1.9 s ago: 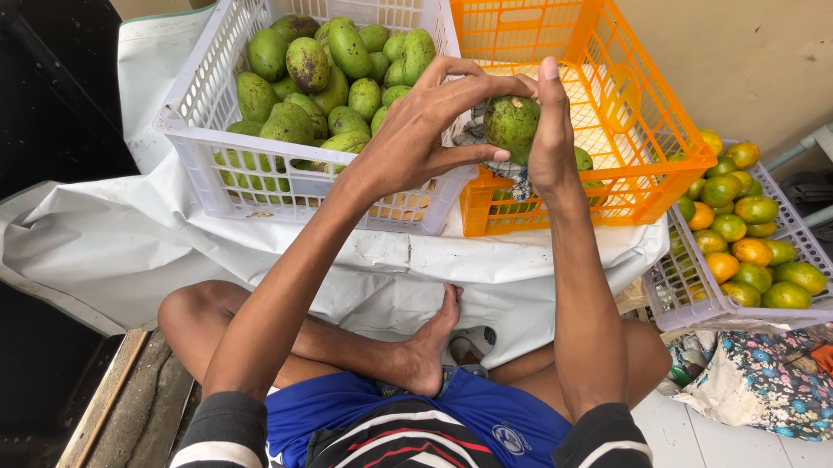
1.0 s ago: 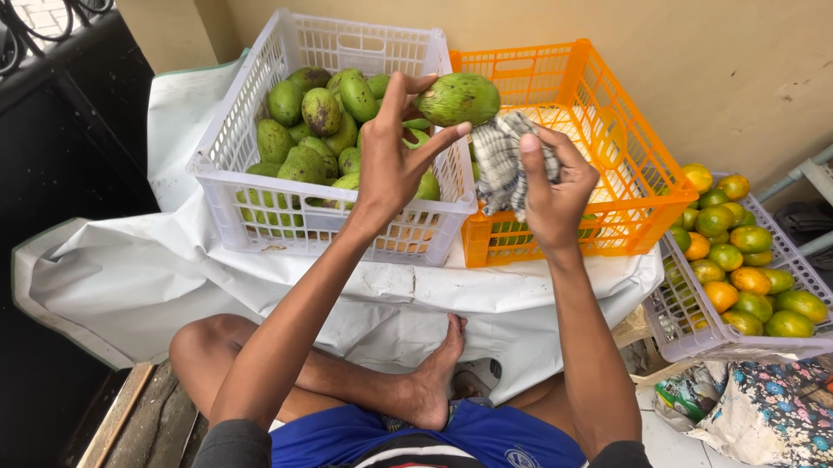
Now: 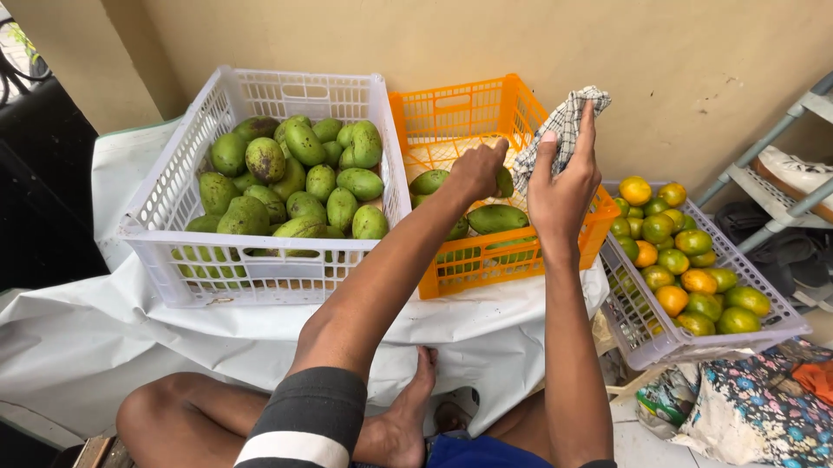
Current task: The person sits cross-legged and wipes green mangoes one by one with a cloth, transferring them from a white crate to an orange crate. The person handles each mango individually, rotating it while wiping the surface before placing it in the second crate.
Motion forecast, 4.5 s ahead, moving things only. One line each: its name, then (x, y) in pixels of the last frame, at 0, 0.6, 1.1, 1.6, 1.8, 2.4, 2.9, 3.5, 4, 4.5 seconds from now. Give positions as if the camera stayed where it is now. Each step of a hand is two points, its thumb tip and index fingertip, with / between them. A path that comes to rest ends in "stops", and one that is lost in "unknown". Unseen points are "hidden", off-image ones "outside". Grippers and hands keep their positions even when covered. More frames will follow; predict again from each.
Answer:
checkered cloth: (557, 133) (544, 138) (519, 150) (506, 157) (504, 156) (500, 150) (434, 172) (426, 169) (407, 138) (418, 156)
small speckled green mango: (498, 181) (473, 185) stops
green mango with dark streaks: (299, 231) (299, 231) (299, 231) (299, 231) (299, 231) (342, 166) (376, 154) (384, 162) (379, 147) (400, 169)
left hand: (497, 198)/(500, 156) (469, 169)/(462, 147) (276, 187)/(258, 171) (270, 186)/(250, 160) (292, 184)/(270, 173) (370, 183)/(339, 178) (391, 142)/(360, 144) (405, 177)/(386, 144) (404, 160)/(389, 135) (418, 187)/(410, 135)
right hand: (555, 133)/(594, 99) (542, 140)/(570, 102) (512, 156)/(526, 118) (501, 158)/(516, 120) (498, 158)/(515, 119) (510, 148)/(506, 117) (448, 151)/(452, 144) (439, 157)/(428, 151) (395, 182)/(417, 108) (436, 158)/(427, 122)

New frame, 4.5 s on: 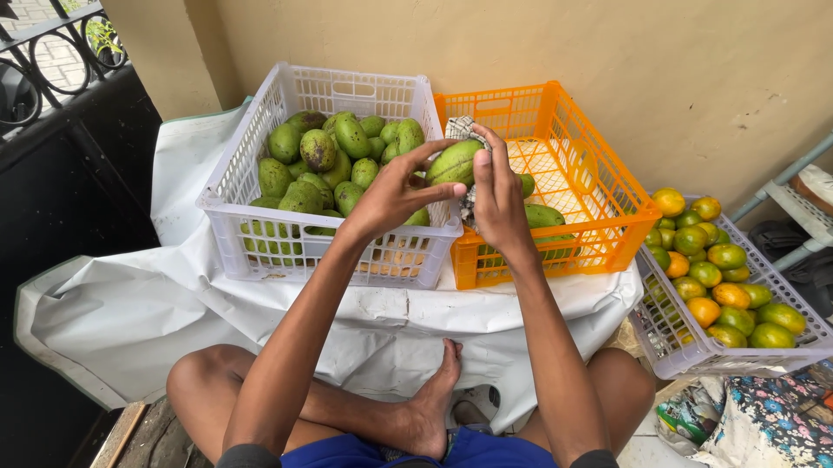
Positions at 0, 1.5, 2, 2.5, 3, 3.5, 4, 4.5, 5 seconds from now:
checkered cloth: (466, 156) (470, 161) (461, 153) (472, 145) (494, 145) (457, 144) (474, 126) (461, 135) (448, 140)
green mango with dark streaks: (457, 165) (455, 165) (464, 182) (469, 168) (467, 163) (439, 166) (436, 148) (457, 164) (446, 179)
left hand: (464, 185)/(458, 135) (463, 186)/(448, 132) (465, 205)/(468, 149) (468, 204)/(465, 140) (458, 180)/(454, 133) (440, 155)/(435, 124) (451, 167)/(451, 138) (462, 189)/(459, 142) (459, 186)/(450, 144)
right hand: (485, 158)/(475, 124) (450, 184)/(470, 136) (451, 185)/(471, 139) (491, 156)/(494, 122) (496, 164)/(509, 137) (428, 193)/(458, 131) (440, 180)/(475, 136) (472, 189)/(481, 122) (455, 188)/(463, 124)

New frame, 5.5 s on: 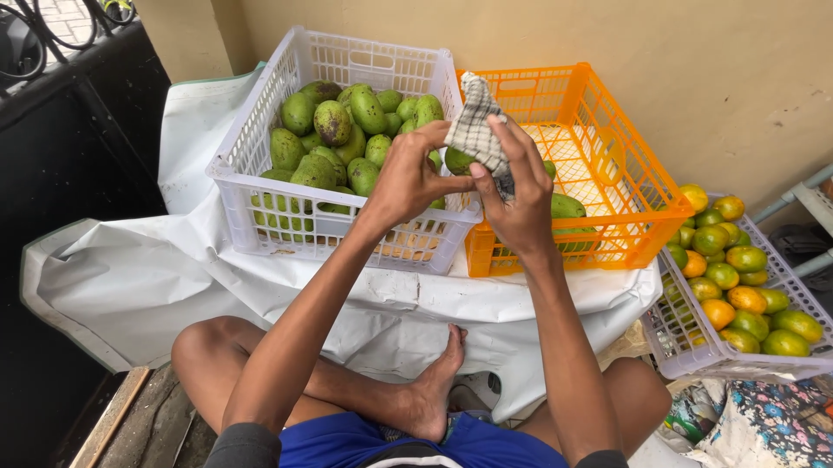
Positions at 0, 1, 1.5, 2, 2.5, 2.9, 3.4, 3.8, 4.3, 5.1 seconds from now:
checkered cloth: (479, 124) (508, 138) (491, 113) (486, 124) (485, 116) (499, 184) (495, 191) (562, 170) (609, 138) (604, 149)
green mango with dark streaks: (466, 156) (517, 139) (488, 124) (503, 143) (480, 157) (520, 152) (518, 149) (495, 110) (537, 113) (551, 177)
left hand: (483, 180)/(480, 137) (483, 157)/(468, 111) (472, 150)/(452, 92) (484, 166)/(484, 107) (481, 173)/(474, 159) (495, 176)/(494, 120) (491, 175)/(493, 115) (457, 129)/(428, 84) (487, 144)/(472, 92) (534, 186)/(546, 173)
right hand: (479, 161)/(493, 112) (490, 151)/(525, 106) (494, 156)/(491, 120) (498, 149)/(492, 145) (481, 167)/(482, 122) (510, 150)/(489, 142) (500, 162)/(489, 147) (614, 138)/(586, 155) (621, 137)/(637, 106) (605, 134)/(628, 117)

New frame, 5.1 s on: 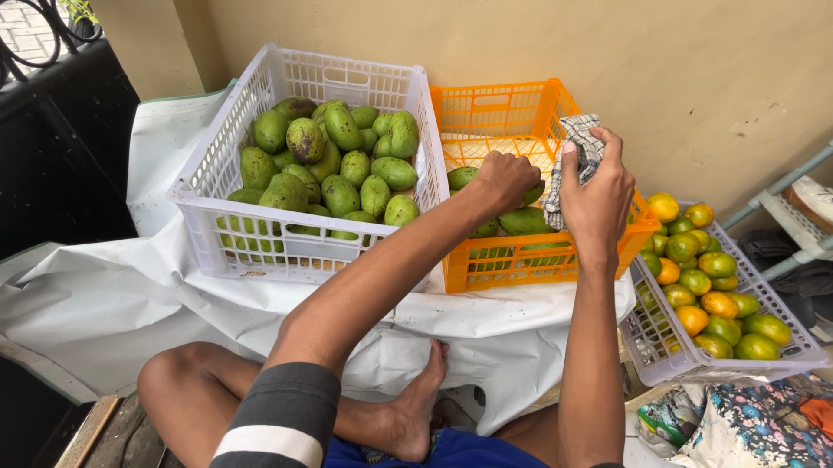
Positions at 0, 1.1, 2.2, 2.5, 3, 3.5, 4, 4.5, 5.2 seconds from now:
checkered cloth: (573, 162) (560, 169) (555, 172) (555, 172) (552, 169) (480, 146) (485, 166) (481, 162) (477, 157)
smooth green mango: (404, 134) (404, 134) (414, 134) (413, 137) (482, 50) (508, 155) (515, 179) (494, 186) (444, 167)
left hand: (511, 198)/(522, 184) (371, 136)/(371, 129) (421, 151)/(400, 103) (413, 146)/(402, 124) (449, 34)/(453, 41) (466, 176)/(454, 117) (466, 207)/(469, 143) (460, 196)/(461, 142) (447, 158)/(448, 130)
right hand: (573, 148)/(594, 131) (555, 157)/(572, 143) (549, 159)/(566, 146) (550, 160)/(566, 147) (556, 160)/(563, 144) (488, 158)/(496, 119) (493, 153)/(492, 137) (447, 198)/(476, 131) (468, 175)/(481, 132)

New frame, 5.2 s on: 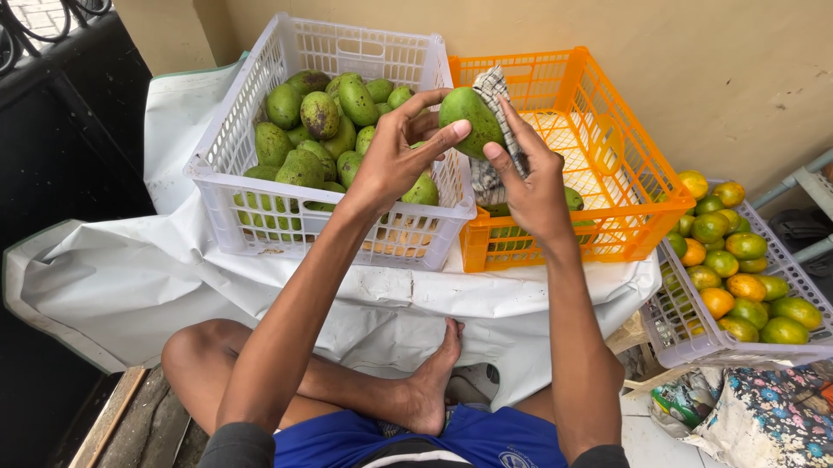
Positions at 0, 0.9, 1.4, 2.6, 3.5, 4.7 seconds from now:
checkered cloth: (496, 127) (487, 101) (484, 109) (498, 112) (471, 116) (485, 120)
smooth green mango: (471, 124) (450, 86) (453, 91) (467, 140) (453, 96) (447, 117)
left hand: (465, 128)/(466, 98) (468, 124)/(449, 81) (464, 130)/(441, 70) (474, 164)/(466, 105) (456, 141)/(462, 80) (458, 142)/(446, 83)
right hand: (487, 146)/(501, 100) (457, 171)/(485, 105) (447, 187)/(484, 104) (458, 159)/(502, 101) (447, 171)/(472, 116) (456, 181)/(482, 112)

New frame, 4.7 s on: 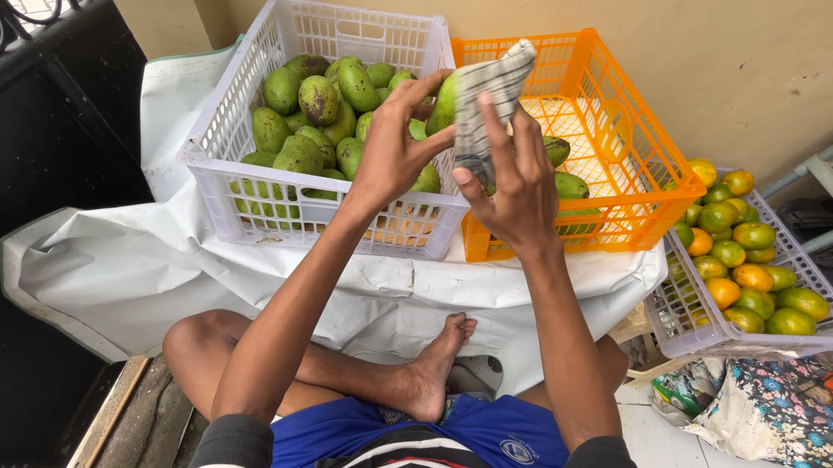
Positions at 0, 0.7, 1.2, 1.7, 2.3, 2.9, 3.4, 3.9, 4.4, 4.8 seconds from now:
checkered cloth: (488, 107) (483, 103) (478, 107) (469, 113) (477, 115) (494, 111) (473, 104) (472, 101) (497, 135) (474, 104)
smooth green mango: (449, 104) (455, 111) (460, 117) (464, 125) (468, 135) (479, 132) (455, 117) (469, 127) (483, 138) (456, 112)
left hand: (460, 131)/(448, 69) (475, 160)/(483, 98) (465, 139)/(471, 99) (466, 153)/(466, 131) (475, 159)/(485, 113) (484, 166)/(476, 88) (468, 141)/(464, 80) (460, 120)/(451, 59) (496, 178)/(500, 104) (470, 146)/(464, 75)
right hand: (458, 171)/(485, 98) (474, 161)/(486, 94) (476, 153)/(499, 82) (460, 179)/(479, 97) (489, 162)/(494, 89) (506, 147)/(509, 88) (488, 144)/(490, 83) (476, 133)/(469, 95) (526, 135)/(505, 78) (478, 172)/(487, 83)

